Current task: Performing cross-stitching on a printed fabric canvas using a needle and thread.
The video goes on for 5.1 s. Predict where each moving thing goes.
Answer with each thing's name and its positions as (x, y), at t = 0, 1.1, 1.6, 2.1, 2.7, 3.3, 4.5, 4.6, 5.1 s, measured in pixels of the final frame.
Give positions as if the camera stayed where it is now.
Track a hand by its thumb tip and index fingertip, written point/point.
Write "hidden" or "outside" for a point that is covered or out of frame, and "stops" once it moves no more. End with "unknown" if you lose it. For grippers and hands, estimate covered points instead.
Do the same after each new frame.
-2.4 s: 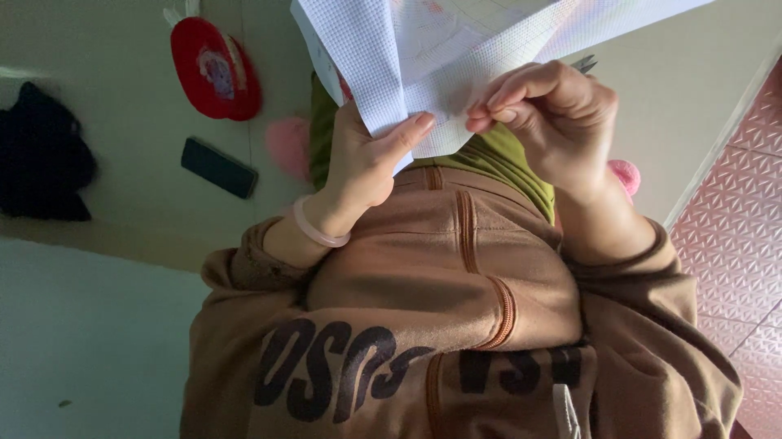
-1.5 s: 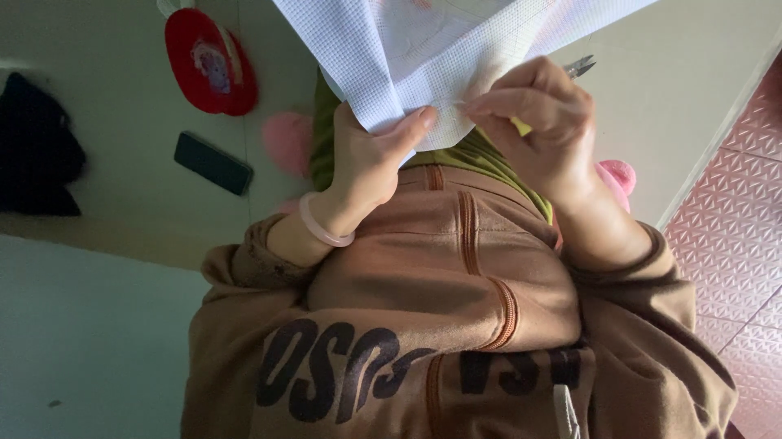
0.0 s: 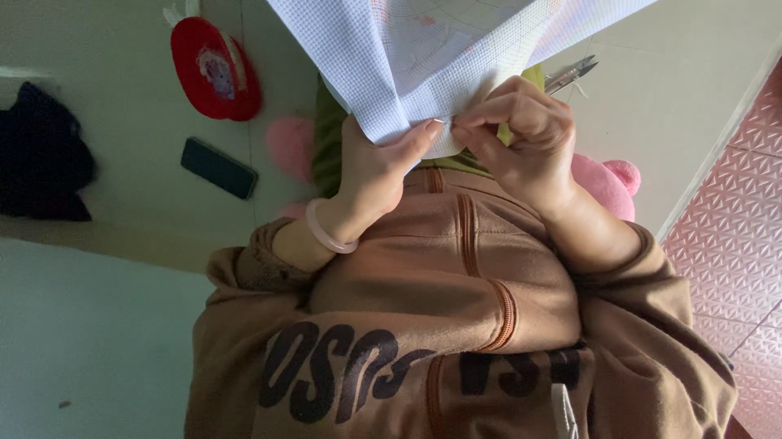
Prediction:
needle with white thread: (445, 121) (469, 110) (457, 158) (465, 148) (463, 156) stops
left hand: (438, 124)/(424, 104) (409, 114)/(430, 92) (439, 122)/(427, 102) (441, 122)/(434, 101) (441, 140)/(432, 110) stops
right hand: (455, 124)/(467, 125) (482, 100)/(491, 100) (484, 165)/(482, 176) (493, 136)/(490, 136) (468, 155)/(474, 146) (469, 160)/(472, 146) (465, 157)/(470, 148) (464, 156)/(469, 148) (464, 151)/(469, 149)

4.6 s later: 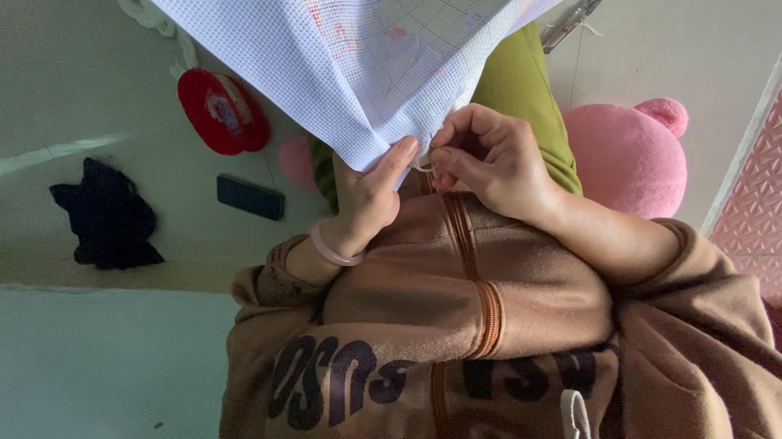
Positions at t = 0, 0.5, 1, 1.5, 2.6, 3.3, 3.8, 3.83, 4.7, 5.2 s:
needle with white thread: (428, 157) (429, 155) (432, 151) (435, 143) (435, 143) (439, 137) stops
left hand: (405, 145)/(389, 114) (416, 144)/(399, 116) (421, 146)/(407, 123) (417, 142)/(403, 122) (414, 135)/(400, 110) (423, 151)/(412, 134) (419, 145)/(405, 125) (418, 145)/(404, 125) (414, 146)/(402, 125) (422, 145)/(408, 124)
right hand: (432, 156)/(436, 146) (430, 151)/(436, 147) (433, 143)/(437, 141) (442, 139)/(445, 135) (444, 142)/(448, 136) (444, 146)/(444, 142) (449, 144)/(450, 135) stops

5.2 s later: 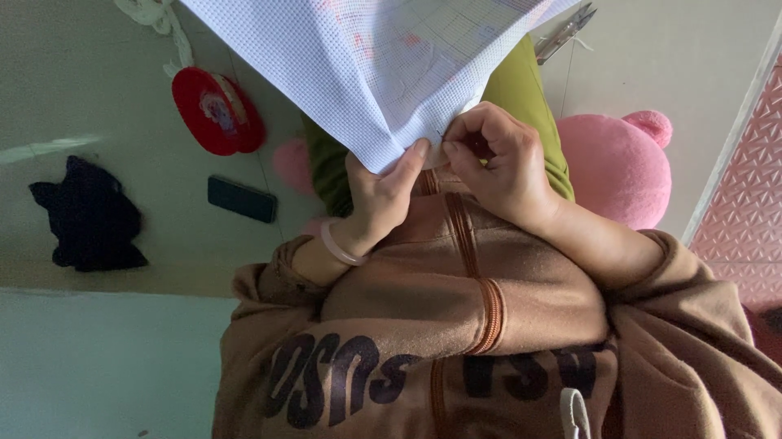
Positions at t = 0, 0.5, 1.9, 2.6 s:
white printed cross-stitch canvas: (381, 59) (383, 57) (410, 65) (402, 84)
needle with white thread: (441, 137) (443, 136) (441, 145) (429, 78)
left hand: (422, 149)/(409, 127) (429, 149)/(417, 128) (428, 146)/(397, 173) (386, 126)/(311, 89)
right hand: (451, 143)/(453, 139) (441, 152)/(438, 142) (453, 129)/(462, 129) (456, 28)/(447, 52)

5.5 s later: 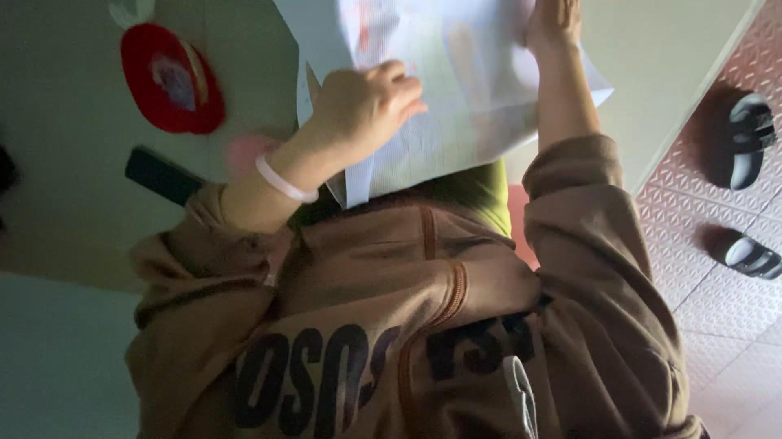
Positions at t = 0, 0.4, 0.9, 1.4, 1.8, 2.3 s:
white printed cross-stitch canvas: (452, 91) (454, 83) (447, 87) (432, 119) (420, 145) (458, 146)
metal thread snips: (573, 162) (573, 162) (527, 152) (475, 141) (453, 149) (543, 129)
left hand: (424, 106)/(397, 103) (423, 82)/(396, 81) (416, 79)/(384, 82) unknown

